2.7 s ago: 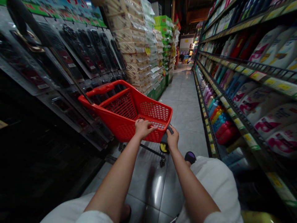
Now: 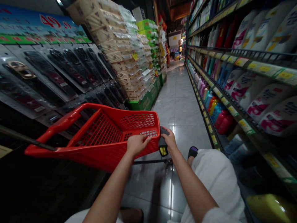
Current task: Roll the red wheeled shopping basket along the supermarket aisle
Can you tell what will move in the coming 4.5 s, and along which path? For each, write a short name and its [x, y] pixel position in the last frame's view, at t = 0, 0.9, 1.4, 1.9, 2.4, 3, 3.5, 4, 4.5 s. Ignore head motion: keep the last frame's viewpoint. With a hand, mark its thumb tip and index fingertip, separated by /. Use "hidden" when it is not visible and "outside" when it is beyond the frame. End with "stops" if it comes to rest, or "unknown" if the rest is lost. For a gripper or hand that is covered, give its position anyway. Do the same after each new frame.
gray and yellow scrubbing tool: hidden [162, 155] [163, 138] [161, 138] [162, 142] [158, 149] [148, 154] [169, 140] [158, 153]
left hand: [151, 137]/[146, 141] [154, 134]/[149, 137] [153, 132]/[150, 135] [151, 129]/[148, 135] stops

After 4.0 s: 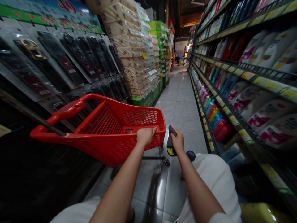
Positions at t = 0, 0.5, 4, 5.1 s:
gray and yellow scrubbing tool: [171, 141] [159, 152] [157, 140] [167, 123]
left hand: [156, 128]/[151, 133] [156, 128]/[151, 133] [139, 131]/[133, 135] [142, 129]/[139, 133]
right hand: [172, 134]/[171, 127] [163, 141]/[166, 134] [162, 135]/[168, 128] [168, 124]/[165, 117]

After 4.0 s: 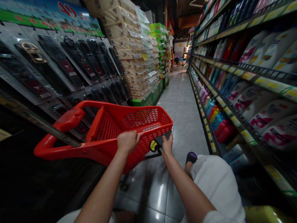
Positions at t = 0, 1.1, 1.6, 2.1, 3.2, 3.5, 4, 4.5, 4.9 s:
red wheeled shopping basket: [116, 133] [117, 136] [115, 140] [114, 140] stops
gray and yellow scrubbing tool: [159, 142] [168, 125] [161, 130] [172, 134] [174, 138] [167, 132] [164, 131] [162, 139] [165, 142]
left hand: [141, 133]/[134, 137] [144, 131]/[140, 135] [145, 133]/[142, 137] [146, 134]/[143, 138] [146, 133]/[142, 138] [147, 134]/[143, 138] stops
right hand: [163, 136]/[169, 130] [170, 125]/[166, 119] [164, 132]/[159, 124] [172, 124]/[172, 121] [176, 129]/[176, 125] [168, 131]/[174, 123] [167, 129]/[173, 122] [164, 135]/[169, 129] [167, 136]/[168, 132]

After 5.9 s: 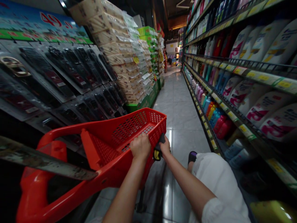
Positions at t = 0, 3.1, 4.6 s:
gray and yellow scrubbing tool: [159, 148] [157, 147] [164, 133]
right hand: [160, 139]/[162, 132] [158, 141]/[164, 133] [165, 132]/[171, 124]

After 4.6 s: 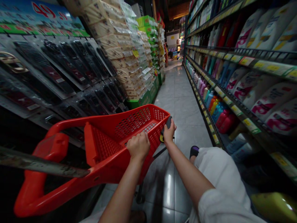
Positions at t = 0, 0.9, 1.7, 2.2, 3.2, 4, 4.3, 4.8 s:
red wheeled shopping basket: [110, 146] [110, 146] [110, 146] [115, 139] stops
gray and yellow scrubbing tool: [166, 128] [156, 129] [157, 126] [165, 131] [147, 139] [146, 140] [158, 136] [151, 145]
left hand: [146, 134]/[143, 139] [145, 132]/[143, 137] [123, 151]/[126, 151] [125, 146]/[128, 146] [130, 140]/[127, 144] [134, 140]/[128, 145] stops
right hand: [167, 127]/[172, 119] [158, 134]/[153, 123] [160, 130]/[153, 122] [166, 129]/[167, 118] [150, 143]/[145, 133] [148, 144]/[144, 133] [158, 133]/[159, 124] [153, 145]/[148, 135]

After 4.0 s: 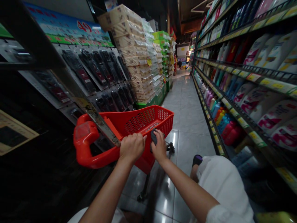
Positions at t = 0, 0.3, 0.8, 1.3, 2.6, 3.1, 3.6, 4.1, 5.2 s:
gray and yellow scrubbing tool: [154, 139] [164, 137] [157, 145] [154, 150] [168, 132] [173, 140] [166, 142] [162, 132] [158, 139]
right hand: [155, 143]/[153, 132] [165, 134]/[166, 126] [159, 145]/[156, 135] [157, 156]/[151, 146] [166, 137]/[168, 128] [173, 141]/[174, 133] [165, 144]/[168, 136] [162, 131]/[166, 123] [157, 145]/[159, 136]

